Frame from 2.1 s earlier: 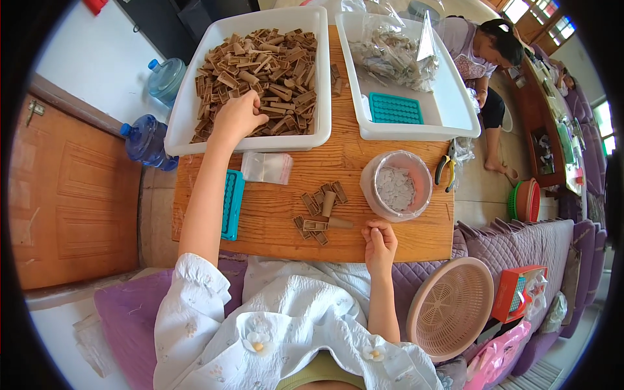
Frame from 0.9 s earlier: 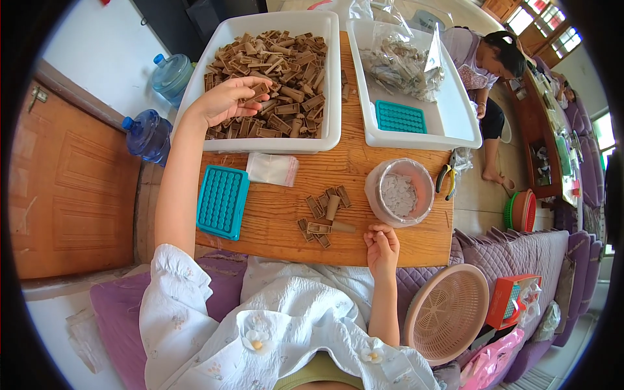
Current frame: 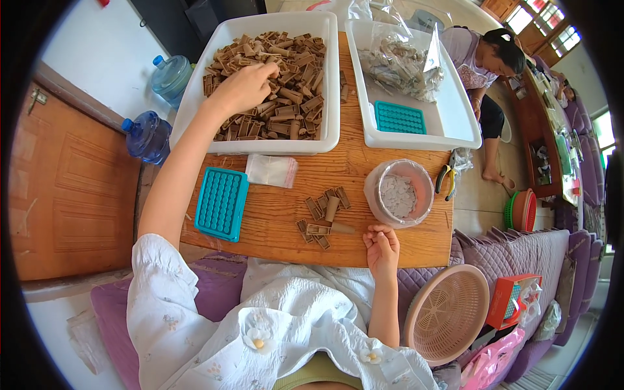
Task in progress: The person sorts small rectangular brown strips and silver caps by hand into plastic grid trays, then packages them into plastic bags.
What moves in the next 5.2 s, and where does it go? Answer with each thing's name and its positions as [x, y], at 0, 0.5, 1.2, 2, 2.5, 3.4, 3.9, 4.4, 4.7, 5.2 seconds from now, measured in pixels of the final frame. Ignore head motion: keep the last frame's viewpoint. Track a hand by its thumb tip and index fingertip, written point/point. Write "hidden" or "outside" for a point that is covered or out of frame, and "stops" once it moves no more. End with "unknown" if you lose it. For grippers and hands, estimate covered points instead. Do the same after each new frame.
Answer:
handful of brown strips: [261, 80] [257, 52] [287, 60] [258, 38] [327, 178] [313, 197] [309, 198] hidden hidden hidden
left hand: [268, 84]/[273, 77] [267, 51]/[265, 51] [278, 69]/[295, 63] [265, 15]/[274, 24] [331, 176]/[324, 177] [325, 199]/[317, 187] [293, 166]/[311, 172] [260, 185]/[271, 183] [256, 193]/[263, 193] [280, 199]/[286, 200]
right hand: [379, 233]/[376, 228] [379, 233]/[377, 228] [379, 235]/[376, 230] [381, 233]/[376, 228] [378, 231]/[374, 226] [382, 231]/[378, 226] [382, 231]/[379, 226] [506, 365]/[496, 372] [529, 354]/[524, 359] [528, 344]/[529, 348]

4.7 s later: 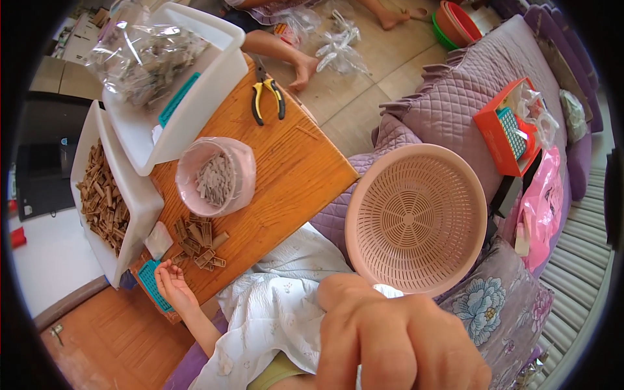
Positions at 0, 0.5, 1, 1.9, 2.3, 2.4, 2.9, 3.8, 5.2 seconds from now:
handful of brown strips: hidden hidden hidden hidden [91, 202] [96, 200] [91, 190] [99, 185] [93, 197]
left hand: [159, 269]/[163, 264] [165, 264]/[170, 260] [155, 277]/[160, 271] [113, 202]/[107, 196] [96, 204]/[90, 199] [101, 202]/[94, 197] [91, 193]/[90, 191] [101, 188]/[101, 183] [95, 206]/[96, 197]
right hand: outside [497, 357]/[509, 358] [366, 137]/[368, 116] [306, 182]/[306, 173] [300, 181]/[299, 176] [299, 181]/[296, 177] [292, 184]/[288, 181] unknown

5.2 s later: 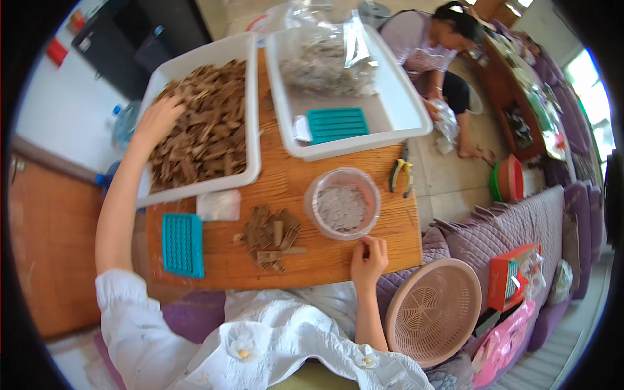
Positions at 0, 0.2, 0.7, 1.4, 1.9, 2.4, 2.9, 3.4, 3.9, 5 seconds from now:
clear plastic bag with red print: [530, 267] [530, 267] [530, 267] [529, 264] [528, 265] [575, 238] [433, 315] [471, 269] [470, 235] [407, 208]
handful of brown strips: [175, 107] [149, 113] [257, 220] hidden hidden hidden hidden hidden hidden hidden
left hand: [170, 116]/[178, 110] [148, 115]/[149, 100] [255, 230]/[253, 218] [209, 228]/[203, 209] [171, 219]/[163, 213] [384, 378]/[389, 360] [429, 347]/[452, 324] [412, 281]/[419, 281] [426, 269]/[425, 266] [322, 290]/[326, 293]
right hand: [364, 243]/[364, 238] [356, 242]/[357, 238] [379, 287]/[382, 284] [526, 270]/[532, 272] [536, 265]/[534, 270] [586, 250]/[583, 246] [426, 335]/[434, 330] [527, 260]/[525, 267] [513, 199]/[515, 190] [429, 198]/[433, 195]

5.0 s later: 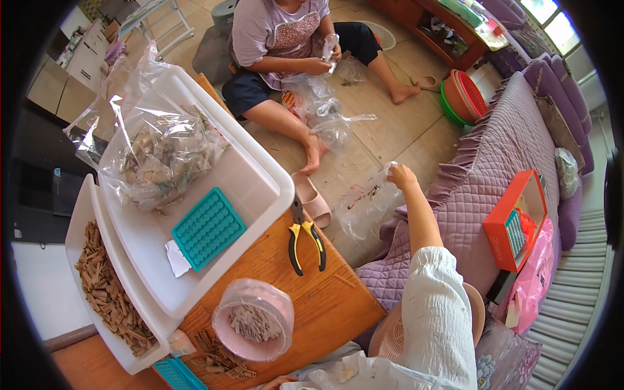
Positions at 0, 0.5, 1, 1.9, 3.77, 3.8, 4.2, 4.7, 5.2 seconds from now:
clear plastic bag with red print: [369, 203] [371, 204] [314, 361] hidden hidden hidden hidden hidden hidden
handful of brown strips: hidden hidden hidden hidden [104, 299] [105, 300] [122, 298] [114, 300] [111, 282]
left hand: [299, 373]/[308, 367] [276, 364]/[291, 360] [273, 374]/[287, 375] [106, 302]/[106, 293] [105, 302]/[105, 295] [108, 305]/[106, 298] [128, 302]/[124, 293] [118, 302]/[112, 294] [116, 289]/[113, 281]
right hand: [387, 179]/[390, 173] [386, 188]/[391, 184] outside unknown

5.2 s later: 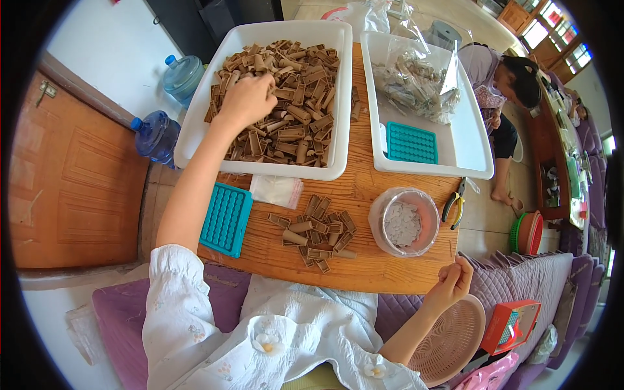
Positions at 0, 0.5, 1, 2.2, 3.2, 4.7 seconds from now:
handful of brown strips: [266, 90] [279, 65] [267, 60] [292, 54] [327, 44] [328, 231]
left hand: [266, 99]/[267, 92] [286, 73]/[286, 69] [272, 52]/[272, 47] [281, 77]/[293, 72] [329, 52]/[332, 41] [327, 232]/[328, 220]
right hand: [459, 263]/[455, 257] [453, 259]/[450, 252] [454, 258]/[451, 252] [459, 256]/[457, 250] [459, 256]/[457, 252] [323, 257]/[345, 229]

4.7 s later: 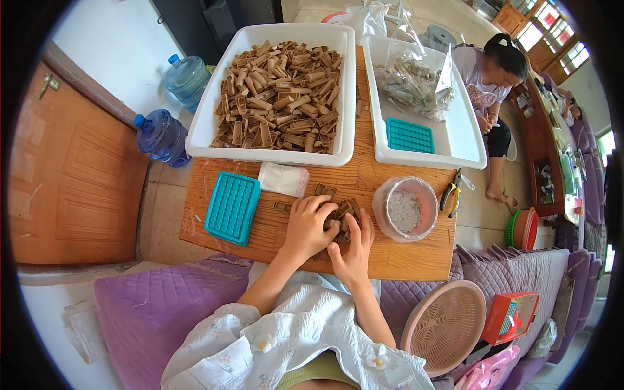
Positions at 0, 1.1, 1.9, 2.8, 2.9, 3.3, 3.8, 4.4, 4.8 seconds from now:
handful of brown strips: hidden [231, 93] [222, 102] [225, 91] [222, 83] [244, 61] [246, 45] [341, 219] [319, 219]
left hand: [332, 220]/[333, 208] [242, 94]/[225, 94] [227, 97]/[220, 95] [219, 95]/[218, 88] [218, 86]/[218, 78] [247, 60]/[251, 49] [256, 45]/[252, 45] [342, 230]/[348, 220] [273, 59]/[272, 61]
right hand: [329, 243]/[349, 216] [341, 239]/[357, 220] [344, 237]/[357, 218] unknown

